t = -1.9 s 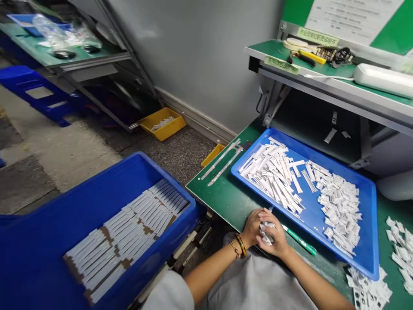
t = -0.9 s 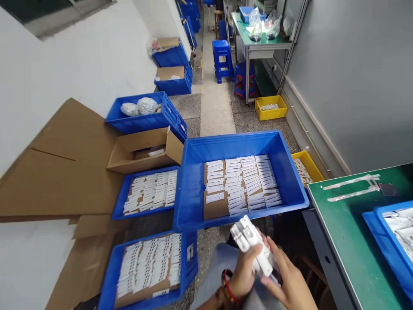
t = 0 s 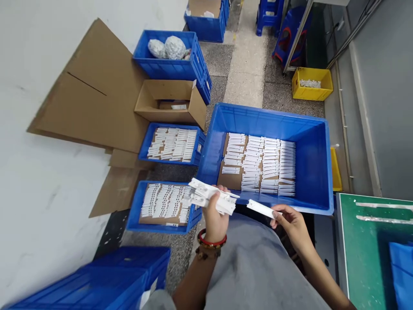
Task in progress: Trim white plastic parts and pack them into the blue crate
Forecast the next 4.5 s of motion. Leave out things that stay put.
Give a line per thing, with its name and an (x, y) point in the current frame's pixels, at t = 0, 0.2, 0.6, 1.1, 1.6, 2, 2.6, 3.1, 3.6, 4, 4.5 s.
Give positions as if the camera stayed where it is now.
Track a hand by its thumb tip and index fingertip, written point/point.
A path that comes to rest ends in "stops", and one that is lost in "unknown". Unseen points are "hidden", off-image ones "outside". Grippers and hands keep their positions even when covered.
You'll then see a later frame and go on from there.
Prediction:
bundle of white plastic parts: (212, 197) (203, 197) (188, 194) (186, 190) (185, 190) (182, 190) (182, 188) (187, 188) (199, 187) (181, 180) (184, 181)
white plastic strip: (260, 208) (264, 195) (242, 172) (249, 179) (233, 176) (233, 177) (233, 179) (230, 177) stops
white plastic strip: hidden hidden hidden hidden hidden hidden hidden hidden (168, 148) (199, 135) (217, 176)
left hand: (221, 192)/(216, 190) (212, 192)/(207, 189) (199, 191)/(195, 190) (194, 190)/(196, 187) (190, 191)/(192, 187) (186, 191)/(192, 188) (190, 189)/(193, 187) (195, 188)/(198, 188) (203, 193)/(204, 189) (193, 179)/(194, 180) (194, 180)/(195, 180)
right hand: (273, 213)/(271, 212) (268, 199)/(268, 199) (240, 172)/(243, 179) (240, 182)/(246, 180) (225, 182)/(230, 178) (233, 186)/(232, 183) (236, 181)/(236, 180) (231, 176)/(231, 175) (202, 172)/(203, 171) (238, 150)/(241, 150) (233, 183)/(231, 185)

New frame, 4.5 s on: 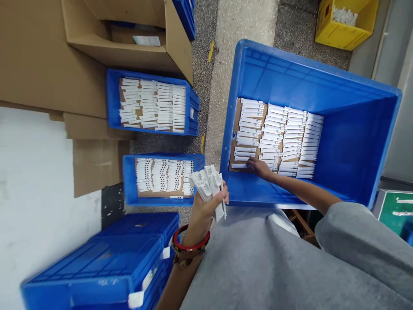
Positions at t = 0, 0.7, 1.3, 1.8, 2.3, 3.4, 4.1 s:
right hand: (250, 166)/(247, 168) (252, 163)/(250, 161) (262, 107)/(260, 101) (259, 113)/(259, 110) (257, 124)/(257, 121) (252, 142)/(252, 139) (249, 154)/(250, 150)

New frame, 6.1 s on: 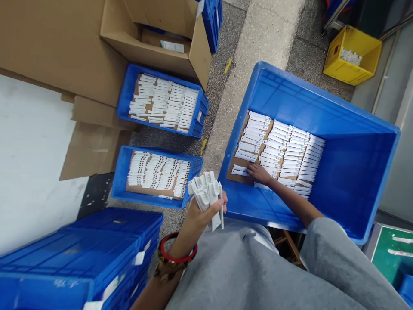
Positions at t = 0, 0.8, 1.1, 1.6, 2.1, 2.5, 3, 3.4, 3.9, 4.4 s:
bundle of white plastic parts: (208, 195) (223, 203) (225, 201) (204, 199) (217, 207) (220, 204) (200, 199) stops
white plastic strip: hidden hidden hidden (250, 169) (240, 171) (241, 176) (241, 176) hidden hidden hidden
white plastic strip: hidden hidden hidden hidden hidden (238, 201) (251, 172) (236, 177) (239, 174) (239, 174)
left hand: (224, 199)/(223, 198) (238, 208)/(233, 206) (238, 208)/(234, 204) (225, 205)/(217, 204) (235, 212)/(224, 209) (240, 208)/(232, 203) (218, 196)/(208, 196) (220, 197)/(209, 196) stops
right hand: (246, 177)/(248, 173) (245, 170)/(247, 168) (240, 194)/(231, 183) (256, 168)/(259, 167) (245, 176)/(243, 172) (250, 210)/(242, 209) (256, 176)/(256, 174) (242, 181)/(240, 178) (244, 174)/(244, 170) (244, 170)/(244, 166)

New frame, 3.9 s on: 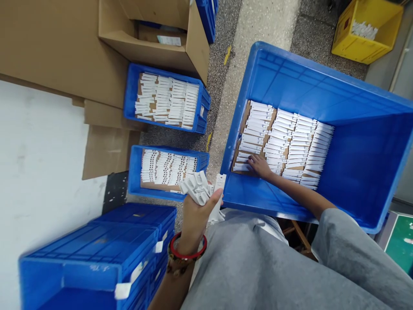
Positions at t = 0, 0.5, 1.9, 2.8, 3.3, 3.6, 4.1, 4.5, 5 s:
right hand: (248, 166)/(248, 162) (248, 162)/(248, 158) (274, 116)/(272, 114) (271, 115)/(270, 112) (268, 122)/(268, 119) (266, 124)/(265, 123) (263, 134)/(263, 132) (259, 142)/(259, 139) (259, 143)/(259, 140)

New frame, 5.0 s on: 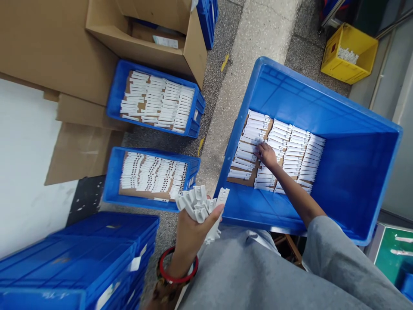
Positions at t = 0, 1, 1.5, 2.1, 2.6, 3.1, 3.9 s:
left hand: (223, 205)/(208, 204) (222, 205)/(210, 203) (223, 206)/(210, 204) (223, 206)/(213, 205) (221, 207)/(215, 210) (219, 210)/(213, 211) (221, 207)/(216, 209)
right hand: (255, 152)/(256, 149) (255, 152)/(256, 149) (253, 160)/(255, 157) (254, 161)/(255, 156) (254, 160)/(255, 156) (253, 160)/(255, 154) (244, 175)/(244, 173)

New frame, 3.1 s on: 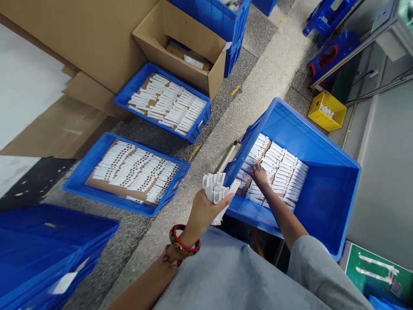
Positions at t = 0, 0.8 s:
right hand: (249, 172)/(252, 168) (239, 185)/(238, 183)

